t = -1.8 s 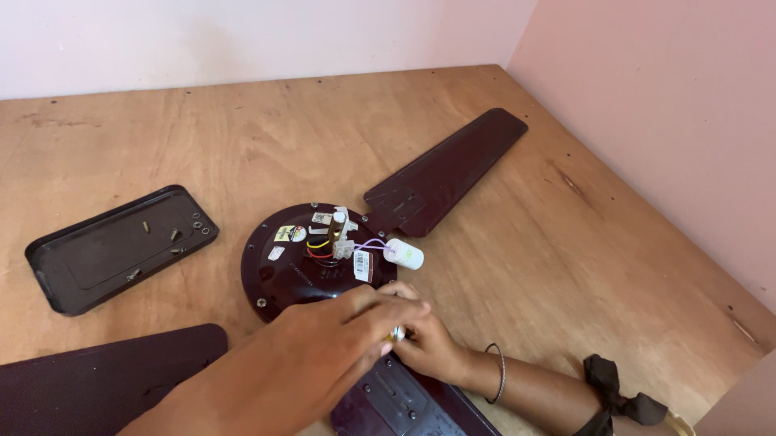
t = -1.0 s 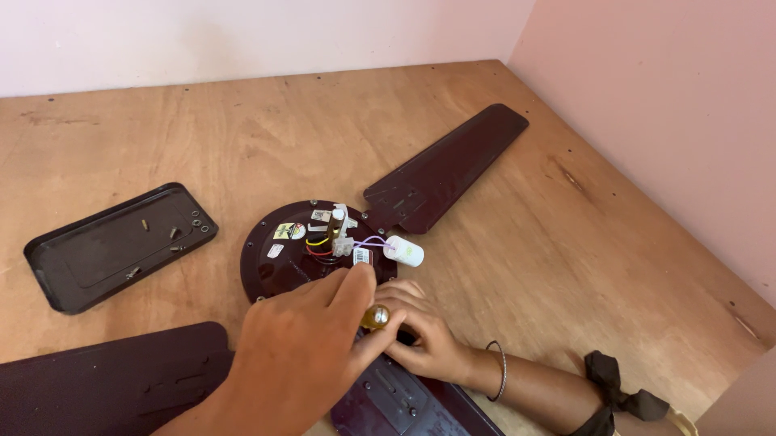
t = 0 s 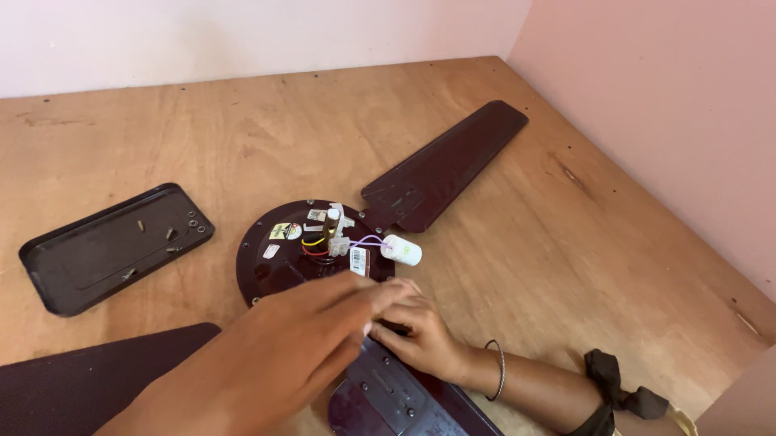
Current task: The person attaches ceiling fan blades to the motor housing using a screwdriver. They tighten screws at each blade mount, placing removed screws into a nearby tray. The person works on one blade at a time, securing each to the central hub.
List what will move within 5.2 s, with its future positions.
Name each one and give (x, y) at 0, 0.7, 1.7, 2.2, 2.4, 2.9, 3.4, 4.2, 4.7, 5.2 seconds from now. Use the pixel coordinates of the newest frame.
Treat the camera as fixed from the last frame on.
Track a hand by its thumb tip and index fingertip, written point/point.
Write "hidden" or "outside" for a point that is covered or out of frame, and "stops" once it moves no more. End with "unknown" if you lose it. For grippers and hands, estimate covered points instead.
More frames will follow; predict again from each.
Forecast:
yellow-handled screwdriver: (378, 314) (371, 321) (364, 291) (374, 313) (377, 318) (368, 340) (377, 323) (357, 317) stops
dark maroon fan blade: (410, 407) (404, 408) (404, 393) (403, 393) (405, 397) (411, 397) (402, 395) (401, 394) (395, 391) (399, 395)
left hand: (363, 346)/(404, 288) (392, 323)/(355, 299) (395, 312)/(351, 265) (385, 327)/(376, 281) (394, 322)/(363, 294) (390, 365)/(390, 315) (398, 340)/(372, 306) (391, 303)/(342, 292) (348, 302)/(359, 253) (364, 404)/(389, 331)
right hand: (367, 330)/(363, 315) (376, 336)/(366, 301) (359, 322)/(359, 306) (392, 319)/(373, 302) (381, 330)/(371, 299) (375, 332)/(365, 310) (389, 326)/(368, 296) (374, 320)/(361, 298) (379, 316)/(361, 306) (378, 320)/(359, 299)

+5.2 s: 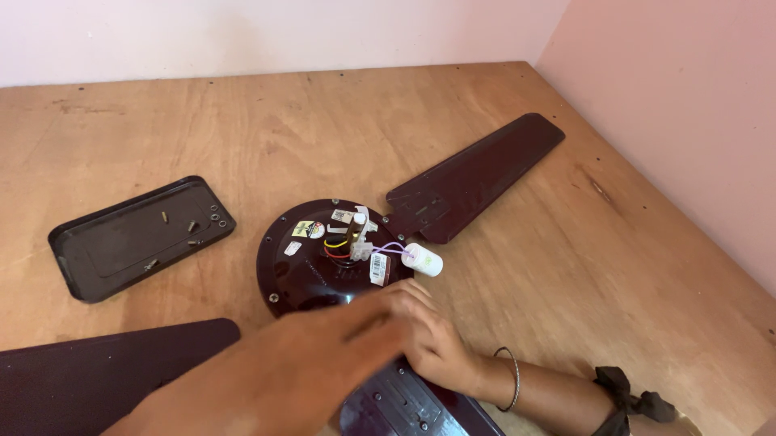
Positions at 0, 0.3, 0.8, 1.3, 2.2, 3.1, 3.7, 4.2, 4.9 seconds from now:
yellow-handled screwdriver: (378, 333) (378, 334) (372, 334) (375, 337) (378, 341) (378, 334) (342, 308) (310, 297) (320, 324)
dark maroon fan blade: (415, 408) (413, 407) (410, 411) (407, 405) (409, 407) (406, 409) (401, 404) (393, 400) (394, 399)
left hand: (382, 417)/(410, 342) (383, 352)/(386, 321) (404, 318)/(358, 304) (385, 363)/(419, 319) (414, 344)/(372, 311) (400, 351)/(376, 318) (362, 313)/(337, 284) (311, 293)/(305, 263) (294, 278)/(315, 267)
right hand: (395, 329)/(377, 306) (393, 323)/(379, 313) (390, 354)/(375, 308) (384, 346)/(382, 307) (388, 348)/(385, 314) (405, 358)/(383, 325) (365, 350)/(364, 327) (366, 361)/(360, 342) (364, 346)/(352, 337)

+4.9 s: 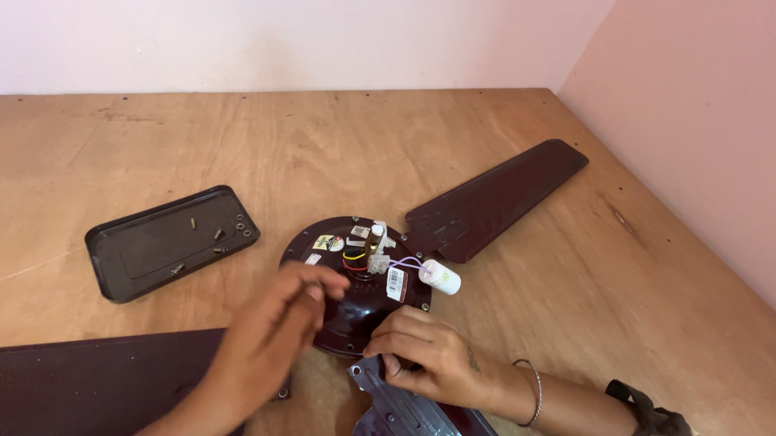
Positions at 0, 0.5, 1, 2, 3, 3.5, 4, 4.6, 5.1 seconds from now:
yellow-handled screwdriver: (342, 336) (344, 350) (349, 347) (199, 220) hidden hidden (278, 385) (202, 403) (303, 346)
dark maroon fan blade: (412, 417) (414, 414) (417, 413) (372, 411) (339, 426) (317, 432) hidden hidden hidden
round maroon fan motor with one blade: (354, 285) (354, 285) (354, 285) (354, 285) (354, 285) (354, 285) (352, 287) (324, 285) (312, 299)
white capacitor with purple wires: (440, 277) (440, 277) (440, 277) (440, 277) (440, 277) (440, 277) (440, 277) (412, 304) (391, 317)
small metal screw: hidden hidden (379, 356) hidden (217, 252) stops
left hand: (319, 290)/(339, 280) (359, 371)/(351, 342) (374, 372)/(363, 330) (224, 229)/(208, 215) outside/(311, 417) (304, 423)/(292, 396) (368, 353)/(376, 321) (306, 350)/(312, 324) (416, 355)/(397, 319)
right hand: (383, 361)/(372, 352) (387, 359)/(374, 357) (385, 358)/(372, 348) (386, 410)/(410, 392) outside/(376, 418) (446, 254)/(449, 269) (395, 222)/(402, 223) (397, 249)/(405, 257) (398, 252)/(399, 262)

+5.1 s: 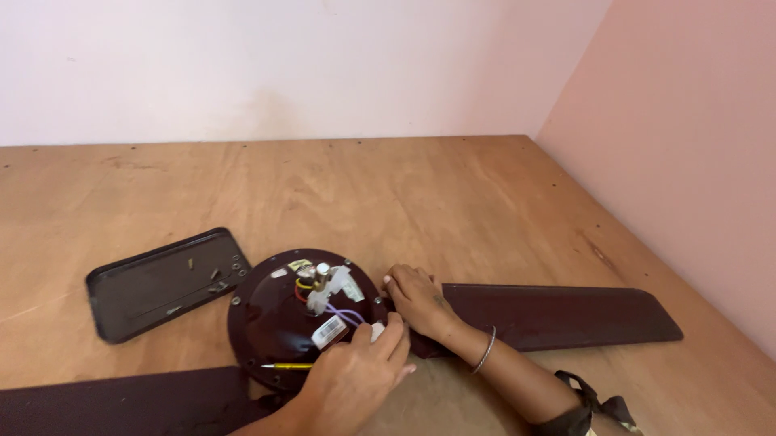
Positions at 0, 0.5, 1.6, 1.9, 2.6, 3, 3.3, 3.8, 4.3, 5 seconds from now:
yellow-handled screwdriver: (298, 366) hidden (363, 283) (363, 281) (381, 290) (401, 295) (401, 283) hidden hidden (400, 288)
white capacitor with purple wires: (380, 333) (301, 375) (241, 311) stops
left hand: (405, 374)/(387, 339) (330, 395)/(323, 377) (381, 276)/(361, 274) (385, 277)/(363, 279) (402, 287)/(379, 276) (422, 311)/(404, 275) (400, 300)/(423, 268) (390, 302)/(410, 280) (386, 288)/(378, 277) (402, 301)/(404, 274)
right hand: (389, 278)/(391, 289) (378, 310)/(388, 295) (375, 356)/(359, 279) (378, 357)/(360, 283) (394, 316)/(396, 295) (392, 311)/(382, 295) (390, 312)/(380, 291) (389, 311)/(389, 298) (391, 319)/(382, 300) (389, 312)/(383, 299)

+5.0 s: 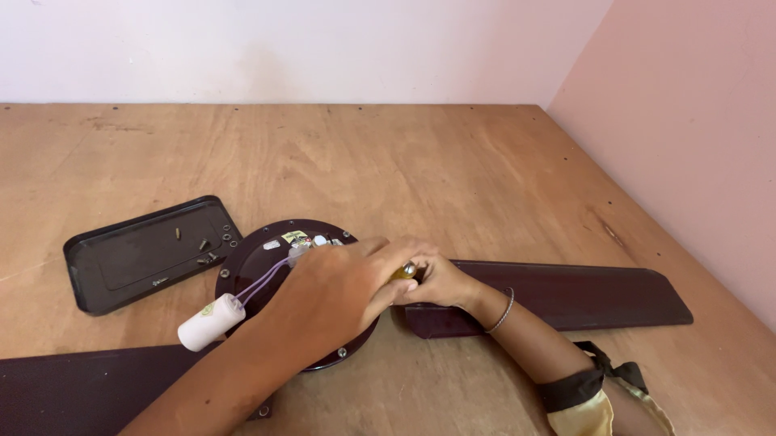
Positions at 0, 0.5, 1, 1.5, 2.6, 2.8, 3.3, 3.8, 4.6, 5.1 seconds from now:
yellow-handled screwdriver: (405, 272) (393, 272) (392, 251) (398, 267) (390, 275) (390, 270) (391, 263) (398, 256) (397, 269) (400, 263)
left hand: (407, 287)/(411, 257) (412, 284)/(417, 239) (404, 255)/(401, 239) (401, 268)/(422, 243) (410, 272)/(389, 257) (413, 282)/(407, 251) (410, 264)/(382, 253) (404, 267)/(417, 245) (412, 272)/(394, 252) (404, 275)/(416, 249)

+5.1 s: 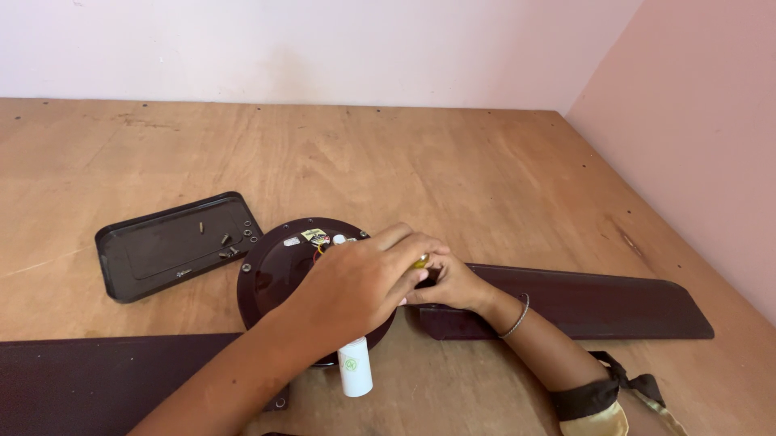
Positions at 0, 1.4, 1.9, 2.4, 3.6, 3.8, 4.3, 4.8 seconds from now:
yellow-handled screwdriver: (420, 263) (409, 269) (307, 263) (324, 272) (331, 280) (320, 286) (322, 282) (318, 293)
left hand: (423, 275)/(435, 250) (425, 278)/(427, 254) (408, 296)/(413, 284) (384, 307)/(389, 300) (385, 302)/(388, 294) (385, 301)/(390, 290) (388, 305)/(396, 293) (392, 302)/(396, 285)
right hand: (405, 298)/(401, 282) (405, 300)/(397, 277) (418, 265)/(404, 264) stops

